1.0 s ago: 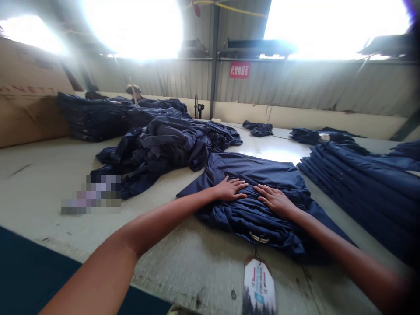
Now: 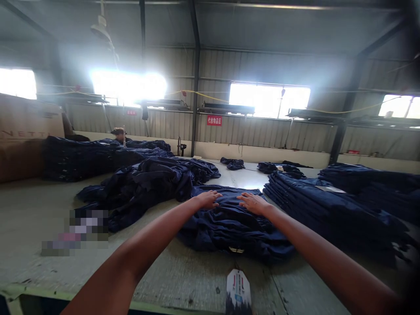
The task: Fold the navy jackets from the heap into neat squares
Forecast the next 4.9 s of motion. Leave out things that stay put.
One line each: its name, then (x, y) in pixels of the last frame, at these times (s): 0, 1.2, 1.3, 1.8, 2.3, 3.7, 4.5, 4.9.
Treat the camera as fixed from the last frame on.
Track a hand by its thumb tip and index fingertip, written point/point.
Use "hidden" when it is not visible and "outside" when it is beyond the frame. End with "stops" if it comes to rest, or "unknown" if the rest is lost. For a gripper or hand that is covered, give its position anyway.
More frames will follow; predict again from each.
navy jacket with hang tag: (231, 219) (225, 228) (225, 226) (227, 217) (231, 220) (231, 216) (230, 215) (230, 222)
left hand: (218, 206)/(222, 196) (202, 187)/(204, 186) (202, 186)/(203, 185) (199, 174)/(200, 174) (184, 187)/(190, 186) (182, 213)/(190, 211) (209, 198)/(211, 194) (205, 207)/(206, 200)
right hand: (240, 203)/(236, 198) (253, 192)/(250, 190) (253, 191)/(251, 190) (264, 182)/(259, 181) (292, 200)/(281, 195) unknown

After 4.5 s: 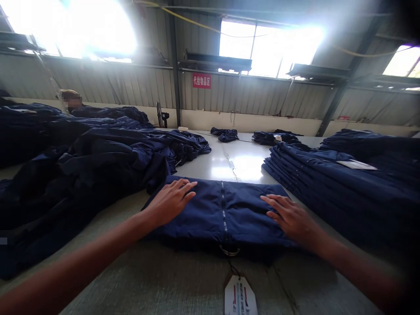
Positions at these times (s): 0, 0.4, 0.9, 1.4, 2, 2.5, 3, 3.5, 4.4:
left hand: (192, 194)/(195, 184) (188, 201)/(190, 189) (214, 185)/(212, 179) (213, 188)/(210, 182) (204, 183)/(201, 179) (200, 189)/(199, 181) (194, 187)/(194, 182) (200, 195)/(204, 187) (192, 251)/(213, 221)
right hand: (271, 215)/(263, 201) (264, 218)/(258, 204) (229, 187)/(229, 181) (230, 191)/(230, 186) (255, 187)/(255, 182) (264, 188)/(263, 187) (264, 188)/(262, 188) (252, 195)/(248, 191) (263, 263)/(245, 226)

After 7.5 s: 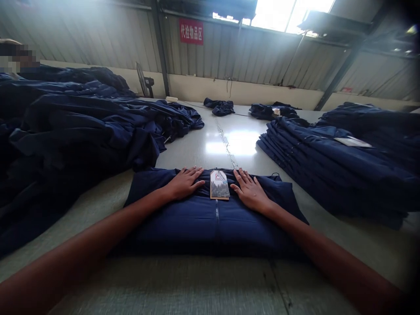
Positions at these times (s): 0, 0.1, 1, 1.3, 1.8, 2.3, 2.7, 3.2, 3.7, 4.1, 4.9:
navy jacket with hang tag: (213, 214) (214, 214) (216, 202) (217, 202) (214, 207) stops
left hand: (205, 183)/(205, 171) (204, 182)/(204, 170) (186, 176)/(186, 166) (188, 178)/(187, 160) (213, 181)/(217, 175) (210, 177)/(216, 174) (209, 176)/(214, 173) (205, 175)/(210, 175) (204, 176)/(208, 176) (205, 177)/(211, 176) (206, 181)/(210, 176)
right hand: (231, 185)/(233, 171) (232, 183)/(236, 169) (250, 173)/(247, 167) (247, 175)/(247, 165) (222, 178)/(217, 175) (224, 179)/(216, 175) (223, 181)/(217, 176) (221, 182)/(216, 177) (222, 181)/(214, 178) (224, 177)/(220, 168) (226, 177)/(220, 170)

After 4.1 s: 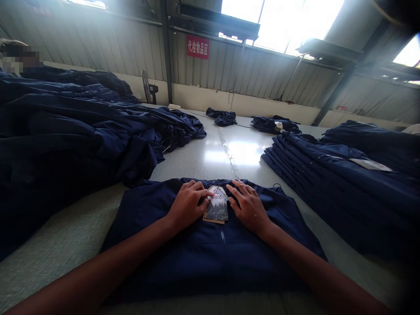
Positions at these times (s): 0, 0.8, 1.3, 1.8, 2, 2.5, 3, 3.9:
navy jacket with hang tag: (214, 238) (215, 238) (214, 237) (215, 236) (212, 235) (219, 226) (219, 223) (216, 225)
left hand: (208, 197)/(215, 196) (209, 202)/(214, 196) (210, 202)/(214, 199) (208, 197)/(215, 193) (210, 195)/(212, 187) (172, 198)/(174, 184) (171, 192)/(173, 179) (170, 194)/(172, 184)
right hand: (231, 198)/(226, 186) (233, 199)/(226, 189) (233, 198)/(226, 192) (233, 194)/(232, 183) (232, 193)/(231, 185) (263, 197)/(260, 188) (264, 194)/(261, 188) (266, 196)/(263, 189)

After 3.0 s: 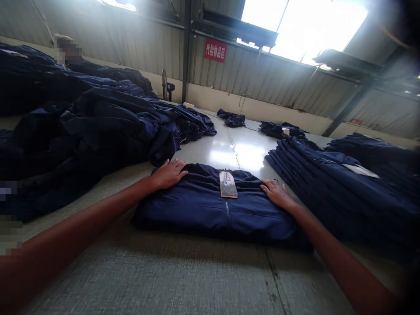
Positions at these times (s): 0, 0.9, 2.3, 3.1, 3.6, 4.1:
navy jacket with hang tag: (222, 205) (223, 203) (233, 239) (239, 278) (231, 249) (316, 304)
left hand: (186, 173)/(187, 165) (185, 175)/(186, 168) (174, 175)/(178, 171) (174, 182)/(161, 176) unknown
right hand: (262, 186)/(260, 182) (264, 188)/(262, 183) (293, 209)/(291, 206) (291, 217)/(305, 223) (291, 227)/(292, 218) (351, 227)/(346, 208)

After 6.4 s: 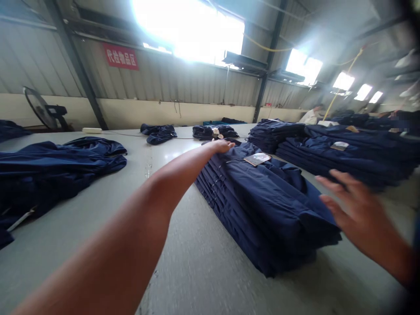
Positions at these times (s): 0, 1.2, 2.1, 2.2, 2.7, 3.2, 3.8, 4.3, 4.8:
navy jacket with hang tag: (269, 184) (129, 194) stops
left hand: (234, 145)/(232, 142) outside unknown

